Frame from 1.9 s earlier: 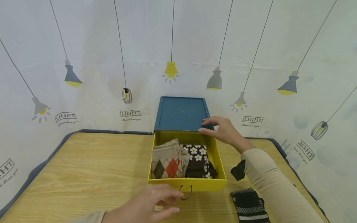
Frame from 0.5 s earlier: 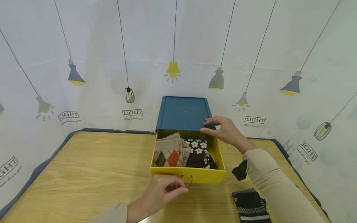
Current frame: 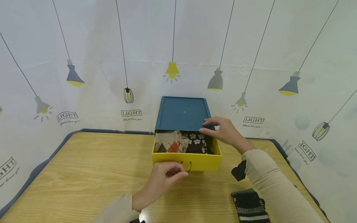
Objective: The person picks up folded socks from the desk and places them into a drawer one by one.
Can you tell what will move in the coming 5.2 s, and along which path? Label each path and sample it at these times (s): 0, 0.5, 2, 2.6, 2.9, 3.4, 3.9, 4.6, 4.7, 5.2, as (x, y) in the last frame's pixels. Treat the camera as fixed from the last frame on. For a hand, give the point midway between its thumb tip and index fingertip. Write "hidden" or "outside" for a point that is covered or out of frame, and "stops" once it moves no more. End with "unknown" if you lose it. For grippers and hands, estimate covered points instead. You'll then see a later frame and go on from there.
yellow drawer with black loop handle: (187, 156) (186, 151) (185, 139) stops
left hand: (187, 171) (187, 161) (187, 146) (170, 124) stops
right hand: (200, 128) (200, 128) (201, 128) (201, 128) (202, 128) (201, 128) (202, 126) (187, 159) stops

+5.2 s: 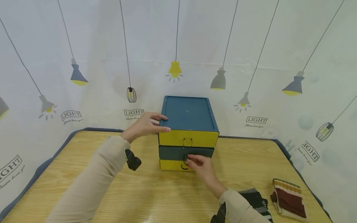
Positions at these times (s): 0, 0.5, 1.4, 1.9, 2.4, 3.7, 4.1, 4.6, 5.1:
blue drawer with black loop handle: (186, 154) (186, 160) (186, 174) stops
folded black socks with white stripes: (257, 201) (257, 201) (257, 201) (257, 201) (257, 201) (257, 201) (250, 204) (250, 205) (251, 208)
right hand: (188, 157) (188, 169) (188, 196) (190, 200) (211, 205) (245, 186) (244, 188) stops

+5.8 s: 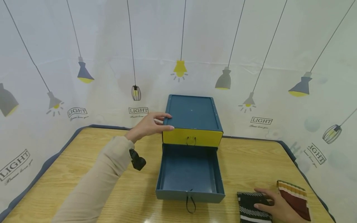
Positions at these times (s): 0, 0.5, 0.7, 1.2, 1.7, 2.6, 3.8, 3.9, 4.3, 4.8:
folded black socks with white stripes: (254, 209) (255, 209) (256, 206) (257, 192) (241, 166) (191, 169) (181, 174) (181, 174) (181, 170) (181, 170)
right hand: (252, 192) (252, 192) (252, 188) (254, 170) (239, 145) (195, 153) (187, 157) (187, 156) (189, 156) (195, 163)

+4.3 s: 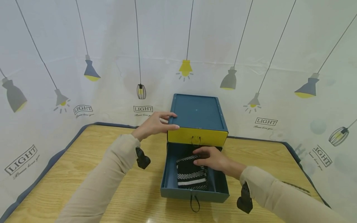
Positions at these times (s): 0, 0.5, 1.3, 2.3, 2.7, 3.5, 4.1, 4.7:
blue drawer with black loop handle: (194, 174) (194, 174) (194, 174) (195, 174) (195, 174) (194, 165) (194, 155) (194, 151)
right hand: (193, 155) (200, 163) (203, 205) (197, 200) (196, 198) (196, 180) (196, 160) (197, 154)

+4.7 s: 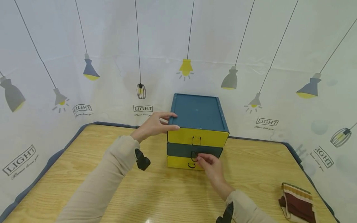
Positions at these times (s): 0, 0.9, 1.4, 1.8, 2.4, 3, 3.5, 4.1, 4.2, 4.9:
yellow drawer with black loop handle: (190, 163) (191, 164) (191, 170) (192, 178) (192, 184) stops
right hand: (198, 154) (193, 164) (193, 177) (194, 191) (193, 206) (195, 207) (225, 196) (273, 180) (278, 180) (291, 182)

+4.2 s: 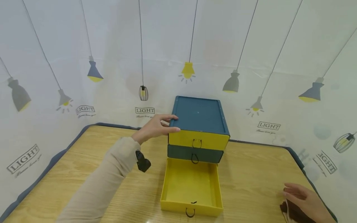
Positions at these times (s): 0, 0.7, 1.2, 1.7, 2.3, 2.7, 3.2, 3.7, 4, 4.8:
folded maroon socks with striped cuffs: (293, 211) (299, 207) (299, 207) (299, 207) (299, 207) (298, 208) (296, 207) (278, 194) (258, 186) (214, 186)
right hand: (279, 184) (293, 187) (296, 191) (296, 193) (300, 193) (300, 197) (297, 193) (280, 176) (261, 168) (217, 166)

